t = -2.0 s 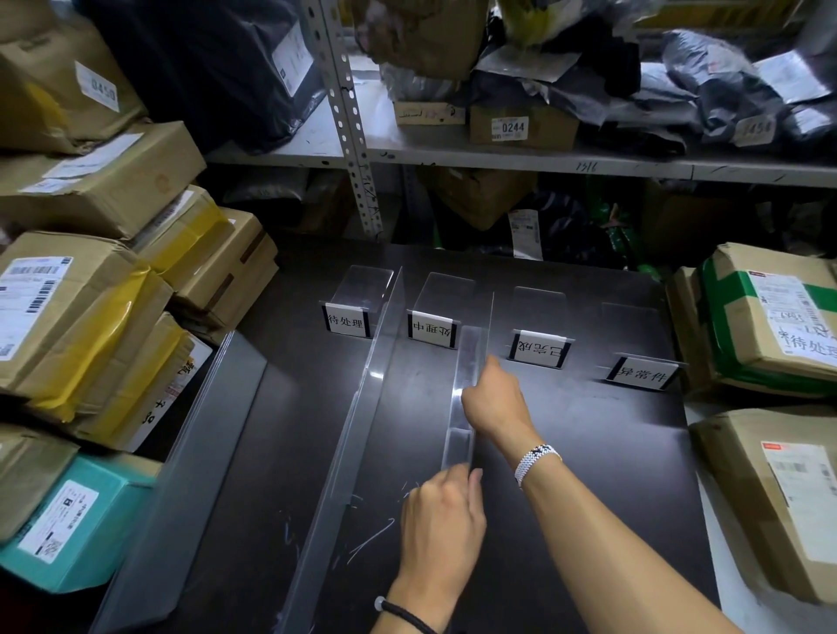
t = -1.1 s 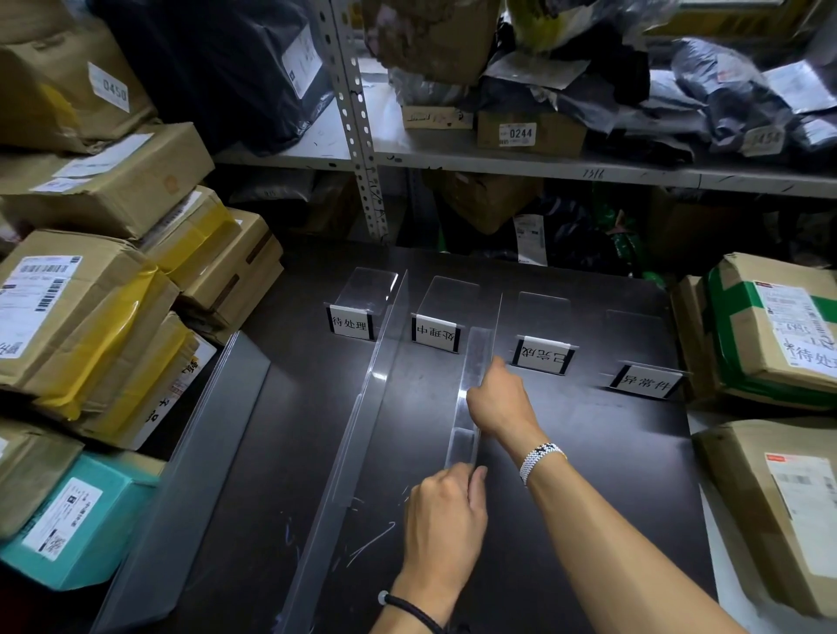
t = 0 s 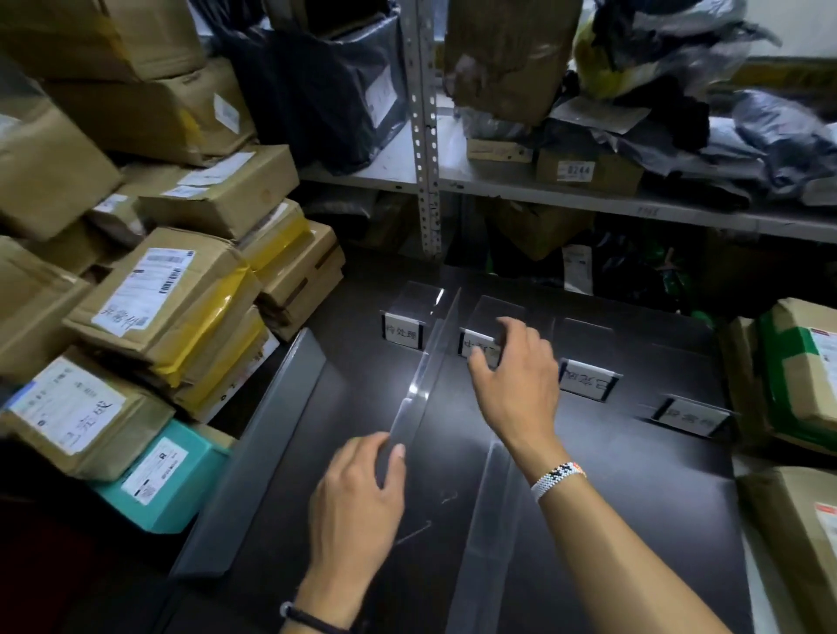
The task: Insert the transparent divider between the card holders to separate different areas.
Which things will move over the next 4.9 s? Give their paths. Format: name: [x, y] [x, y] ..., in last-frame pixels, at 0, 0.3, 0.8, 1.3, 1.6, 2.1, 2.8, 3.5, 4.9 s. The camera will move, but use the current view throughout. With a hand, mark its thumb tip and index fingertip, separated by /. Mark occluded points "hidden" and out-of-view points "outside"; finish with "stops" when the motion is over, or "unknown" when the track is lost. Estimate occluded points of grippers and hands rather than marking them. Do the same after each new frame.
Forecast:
transparent plastic divider: [258, 451] [258, 451] [245, 435] [267, 445] [274, 439] [323, 428] [410, 333] [687, 503] [629, 510]
transparent plastic divider: [250, 447] [250, 447] [236, 436] [232, 441] [250, 439] [257, 430] [272, 435] stops
left hand: [400, 446]/[391, 430] [252, 407]/[248, 391] [252, 407]/[245, 409] [238, 399]/[240, 380] [251, 405]/[242, 413] [251, 399]/[238, 409] [386, 389]/[401, 373] outside/[760, 614] [680, 604]/[664, 593]
right hand: [473, 346]/[498, 320] [278, 384]/[316, 372] [239, 381]/[297, 369] [279, 400]/[291, 399] [299, 408]/[291, 411] [347, 388]/[337, 390] [445, 287]/[438, 295] [755, 464]/[736, 462] [670, 446]/[669, 438]

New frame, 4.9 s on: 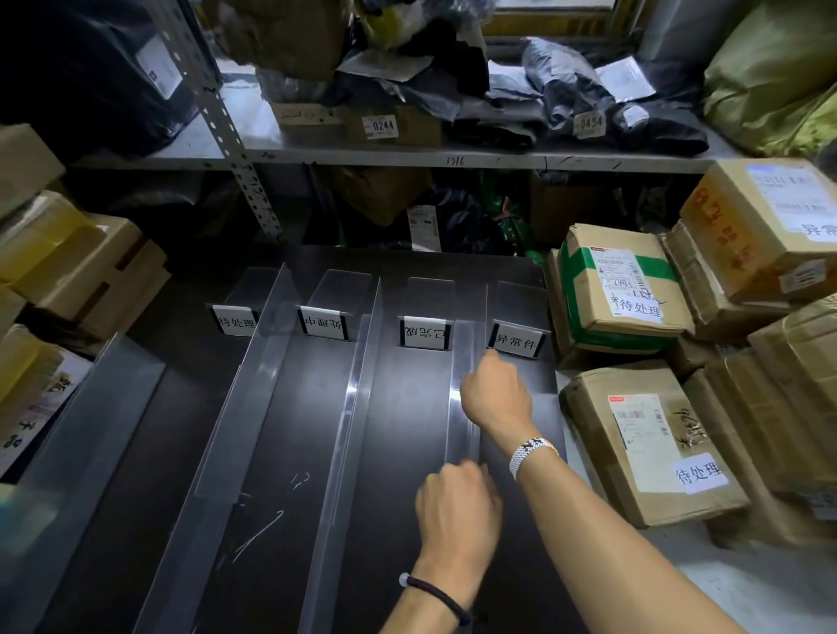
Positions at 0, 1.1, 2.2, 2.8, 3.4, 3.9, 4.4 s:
transparent plastic divider: [81, 471] [81, 471] [81, 471] [86, 438] [180, 315] [539, 351] [587, 478]
left hand: [496, 517]/[474, 512] [495, 538]/[477, 534] [172, 441]/[183, 452] [31, 466]/[48, 460] [132, 351]/[153, 350] [580, 412]/[575, 387] outside/[641, 598]
right hand: [482, 377]/[485, 369] [478, 372]/[486, 369] [261, 349]/[279, 323] [47, 416]/[84, 424] [166, 281]/[181, 293] [577, 296]/[560, 302] [622, 448]/[635, 453]

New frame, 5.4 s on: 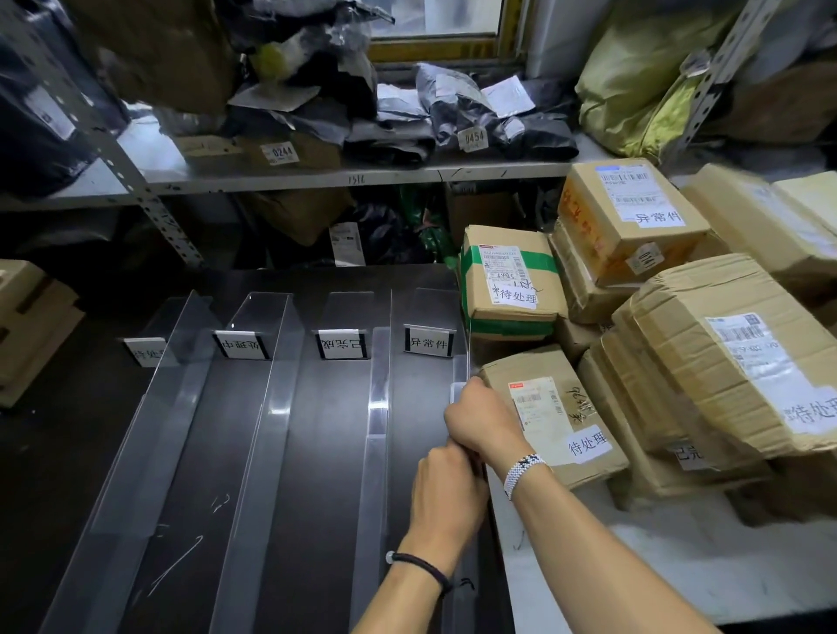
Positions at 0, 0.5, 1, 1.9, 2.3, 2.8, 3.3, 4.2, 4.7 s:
transparent plastic divider: [466, 451] [461, 443] [470, 433] [474, 435] [473, 430] [471, 425] [475, 432] [473, 431] [478, 440]
left hand: [458, 462]/[470, 469] [458, 467]/[467, 475] [478, 448]/[487, 456] [480, 438]/[484, 450] [484, 440]/[487, 438] [481, 422]/[481, 430] [494, 433]/[491, 459] [494, 442]/[489, 479] [481, 427]/[464, 423]
right hand: [462, 407]/[470, 395] [460, 411]/[465, 390] [476, 393]/[478, 385] [477, 382]/[478, 372] [478, 377]/[481, 366] [474, 371]/[478, 359] [473, 374]/[475, 364] [474, 382]/[475, 365] [470, 356]/[476, 336]

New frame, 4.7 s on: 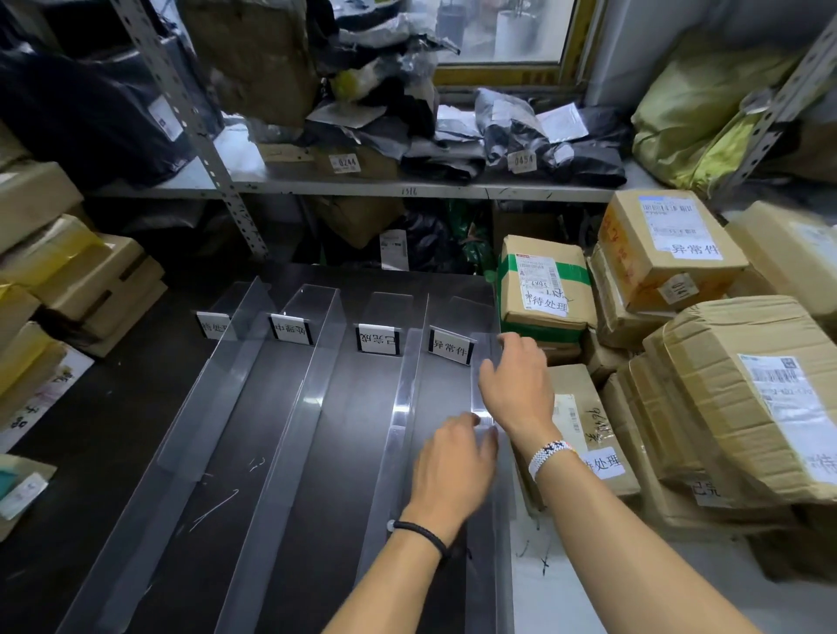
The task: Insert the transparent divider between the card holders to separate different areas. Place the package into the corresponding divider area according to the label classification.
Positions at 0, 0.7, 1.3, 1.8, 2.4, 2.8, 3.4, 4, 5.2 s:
cardboard box with yellow tape, labeled 异常件: [13, 314] [13, 314] [13, 314] [14, 324] [35, 320] [186, 305] [479, 375] [456, 365] [450, 391]
left hand: [494, 424]/[480, 421] [151, 411]/[146, 375] outside outside outside outside [423, 389]/[419, 356] [408, 363]/[407, 339] [427, 396]/[432, 375]
right hand: [492, 360]/[501, 344] [207, 397]/[225, 349] outside outside outside [37, 307]/[40, 262] [507, 390]/[502, 357] [473, 356]/[475, 330] [444, 399]/[458, 362]

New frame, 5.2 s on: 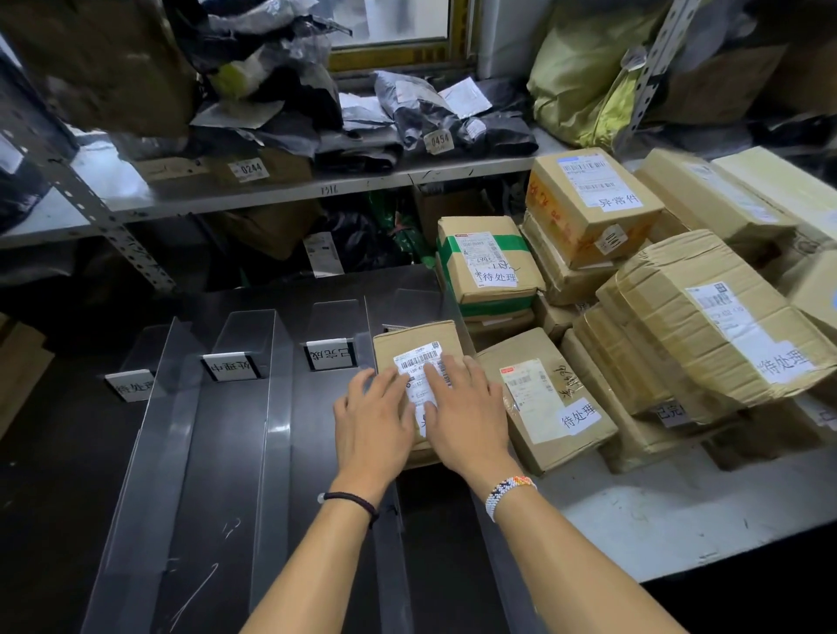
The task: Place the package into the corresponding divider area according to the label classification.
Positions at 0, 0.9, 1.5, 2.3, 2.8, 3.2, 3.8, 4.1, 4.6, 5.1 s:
transparent plastic divider: [390, 503] [383, 460] [372, 457] [374, 461] [379, 452] stops
left hand: [408, 401]/[407, 378] [381, 405]/[374, 423] [371, 406]/[370, 432] [387, 404]/[371, 414] [331, 402]/[315, 376] [186, 414]/[177, 381] outside outside outside outside
right hand: [427, 399]/[430, 357] [416, 398]/[430, 357] [413, 402]/[428, 360] [412, 405]/[422, 364] [377, 398]/[382, 373] [219, 408]/[234, 368] outside outside outside outside

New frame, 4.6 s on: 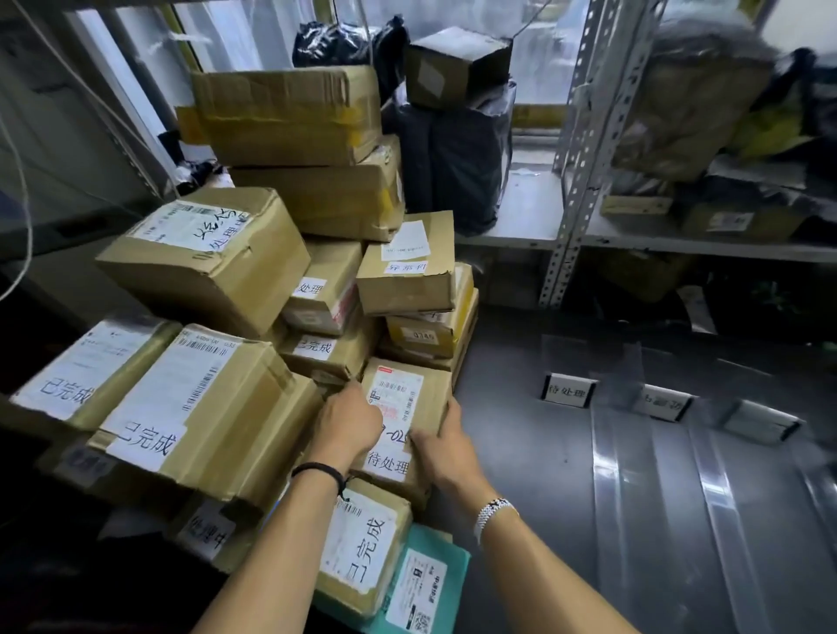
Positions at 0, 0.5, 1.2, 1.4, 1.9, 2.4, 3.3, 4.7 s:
cardboard box labeled 1229 待处理: [398, 425] [462, 417] [695, 440] [725, 439] [702, 401] [532, 425] [570, 432] [572, 431]
left hand: [360, 406]/[362, 395] [447, 414]/[444, 385] [719, 475]/[735, 418] [752, 468]/[804, 425] [686, 414]/[705, 371] [496, 412]/[504, 388] [533, 430]/[542, 408] [388, 420]/[378, 413]
right hand: [416, 429]/[443, 393] [507, 429]/[520, 384] [826, 484]/outside outside [790, 424]/[827, 355] [560, 428]/[577, 379] [583, 446]/[620, 428] [394, 433]/[402, 422]

